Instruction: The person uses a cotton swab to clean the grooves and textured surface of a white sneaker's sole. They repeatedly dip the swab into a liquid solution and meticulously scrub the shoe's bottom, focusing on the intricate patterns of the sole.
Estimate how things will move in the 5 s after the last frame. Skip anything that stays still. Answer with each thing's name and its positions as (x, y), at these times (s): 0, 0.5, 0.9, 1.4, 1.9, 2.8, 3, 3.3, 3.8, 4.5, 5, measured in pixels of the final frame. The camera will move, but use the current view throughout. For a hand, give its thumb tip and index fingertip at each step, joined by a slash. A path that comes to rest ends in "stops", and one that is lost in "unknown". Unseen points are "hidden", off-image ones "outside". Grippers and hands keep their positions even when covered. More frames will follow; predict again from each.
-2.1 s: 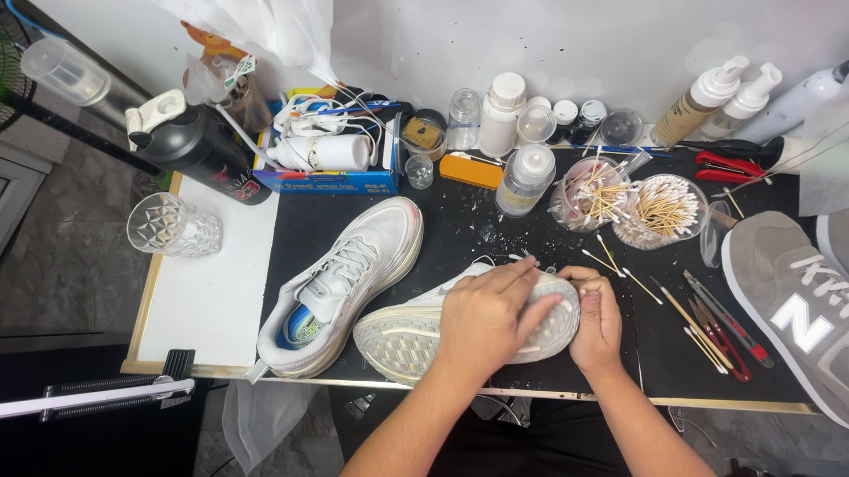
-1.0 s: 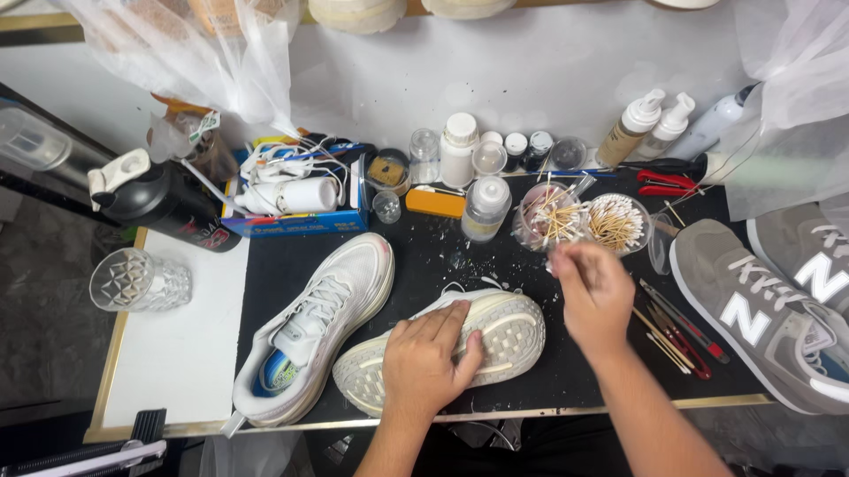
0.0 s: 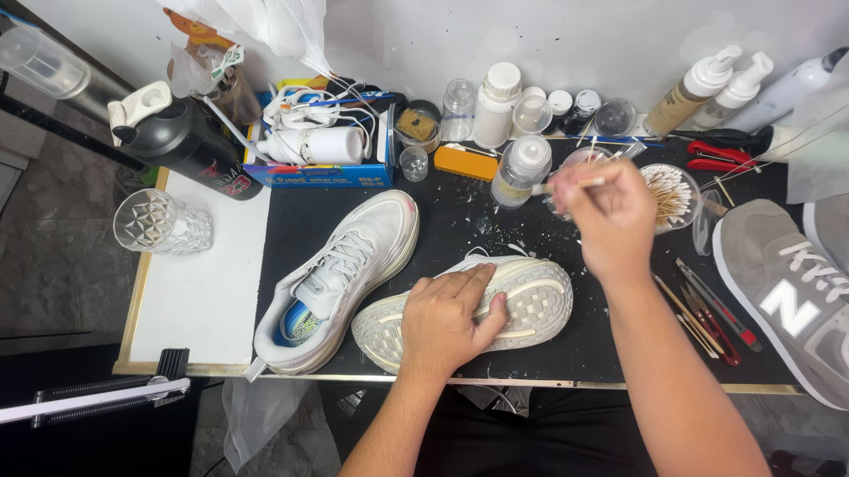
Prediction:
wooden cotton swab: (570, 186) (539, 271) stops
right hand: (568, 186)/(582, 185) (532, 277)/(543, 269) (529, 276)/(539, 270) (524, 282)/(534, 275) (526, 278)/(536, 273) stops

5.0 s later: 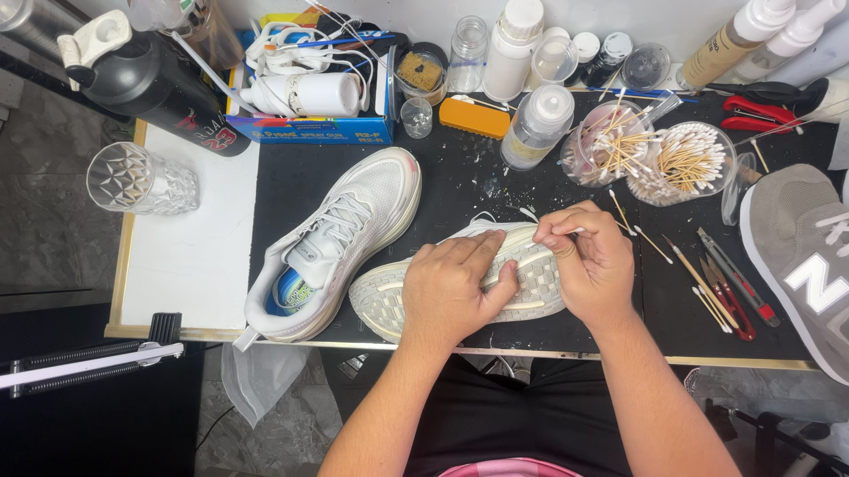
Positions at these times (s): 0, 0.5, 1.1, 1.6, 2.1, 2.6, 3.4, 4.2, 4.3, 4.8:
wooden cotton swab: (554, 235) (558, 235) (557, 239) (559, 239) (550, 242) (545, 246) (622, 182) (615, 219) (613, 219) (592, 222)
wooden cotton swab: (654, 244) (654, 244) (654, 244) (654, 244) (654, 244) (654, 244) hidden hidden hidden (637, 202)
right hand: (544, 235)/(555, 230) (545, 236)/(559, 233) (546, 236)/(559, 233) (543, 240)/(556, 236) (538, 240)/(552, 236) (534, 241)/(548, 240) (630, 177)/(629, 179) (632, 221)/(636, 211) (621, 231)/(627, 219) (627, 232)/(631, 223)

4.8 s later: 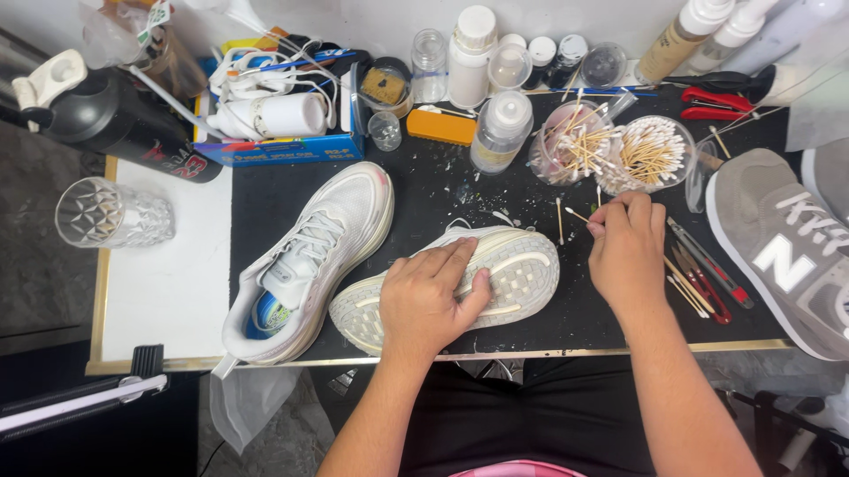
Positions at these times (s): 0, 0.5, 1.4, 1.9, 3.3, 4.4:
wooden cotton swab: (560, 220) (560, 220) (560, 236) (548, 243) (551, 104) (570, 239)
wooden cotton swab: (581, 217) (605, 220) stops
wooden cotton swab: (600, 197) (601, 208) (639, 224) stops
left hand: (484, 271)/(471, 241) (486, 271)/(475, 241) (488, 273)/(477, 241) (485, 272)/(475, 243) (485, 268)/(471, 239) (514, 115)/(505, 88)
right hand: (594, 227)/(596, 218) (610, 223)/(608, 205) (561, 245)/(567, 238) (554, 269)/(558, 259) (545, 112)/(550, 101) (574, 243)/(573, 241)

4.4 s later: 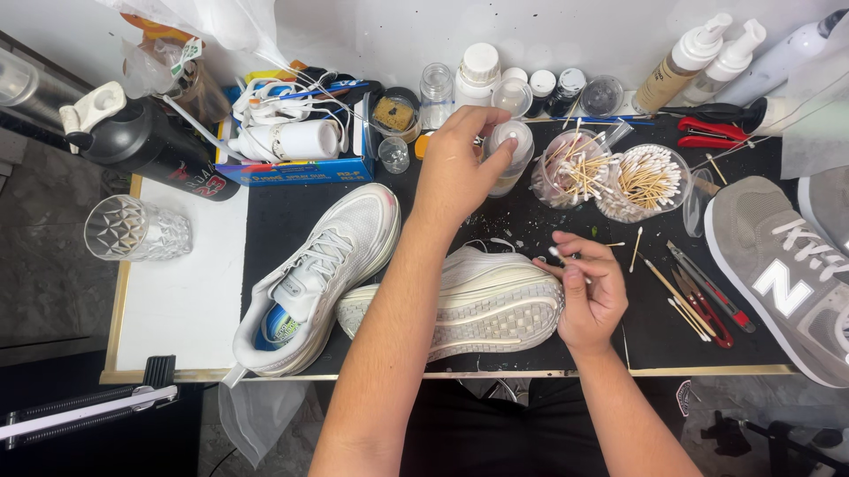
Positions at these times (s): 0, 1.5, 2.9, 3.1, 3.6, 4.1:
wooden cotton swab: (568, 262) (557, 259) (557, 253) (558, 253) (562, 245) (545, 143)
left hand: (512, 143)/(504, 118) (516, 150)/(507, 125) (513, 150)/(509, 116) (498, 142)/(489, 136) (503, 329)/(480, 297) (505, 362)/(475, 267)
right hand: (571, 267)/(571, 264) (560, 259)/(561, 262) (560, 256)/(560, 259) (562, 255)/(561, 257) (566, 246)/(569, 248) (536, 140)/(555, 145)

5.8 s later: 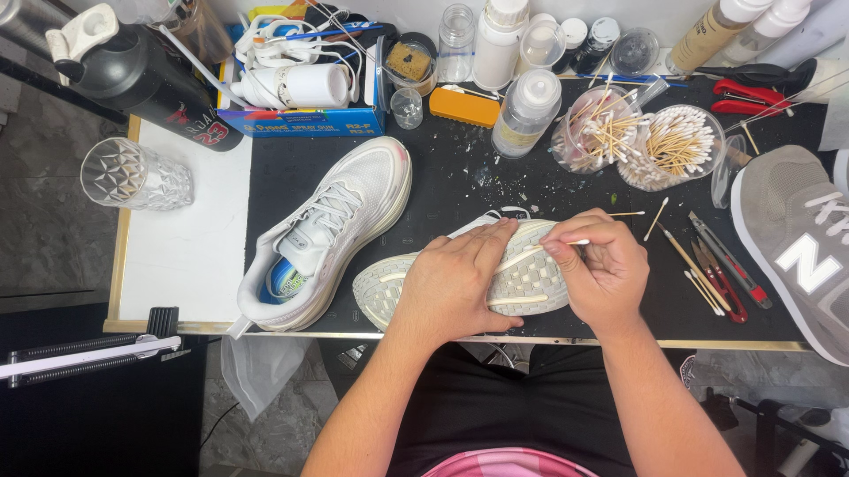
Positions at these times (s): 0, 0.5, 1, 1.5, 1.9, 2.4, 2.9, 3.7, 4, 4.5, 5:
wooden cotton swab: (560, 244) (557, 247) (558, 237) (554, 243) (561, 240) (561, 236) (564, 235) (582, 240) (557, 254) (567, 241) (565, 244)
right hand: (547, 244)/(568, 238) (547, 242)/(565, 238) (545, 237)/(563, 233) (542, 241)/(561, 240) (548, 236)/(568, 234) (549, 232)/(566, 228) (550, 232)/(568, 225) (571, 236)/(595, 231) (540, 247)/(560, 248) (553, 233)/(571, 232) (549, 238)/(569, 236)

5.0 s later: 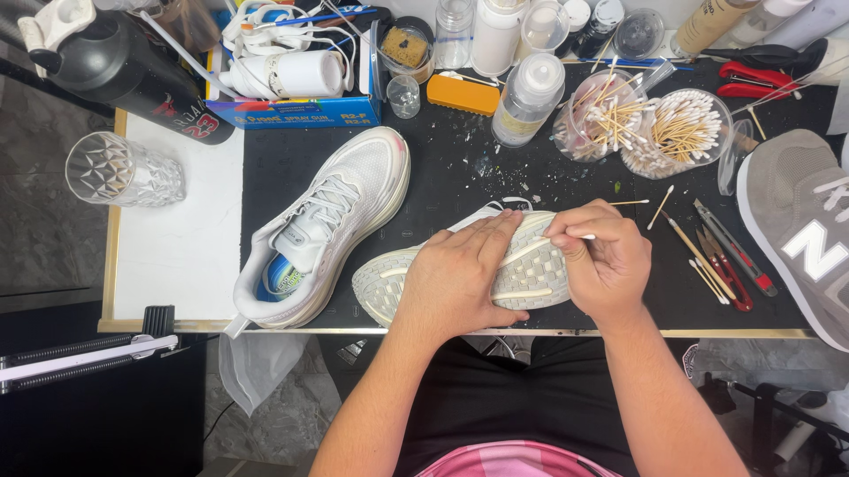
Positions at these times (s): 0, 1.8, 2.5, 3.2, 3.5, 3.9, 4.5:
wooden cotton swab: (568, 237) (555, 227) (556, 243) (549, 239) stops
right hand: (552, 231)/(572, 229) (551, 227)/(572, 224) (542, 237)/(562, 236) (534, 235)/(553, 234) (533, 227)/(552, 229) (533, 234)/(555, 237) (533, 232)/(561, 237)

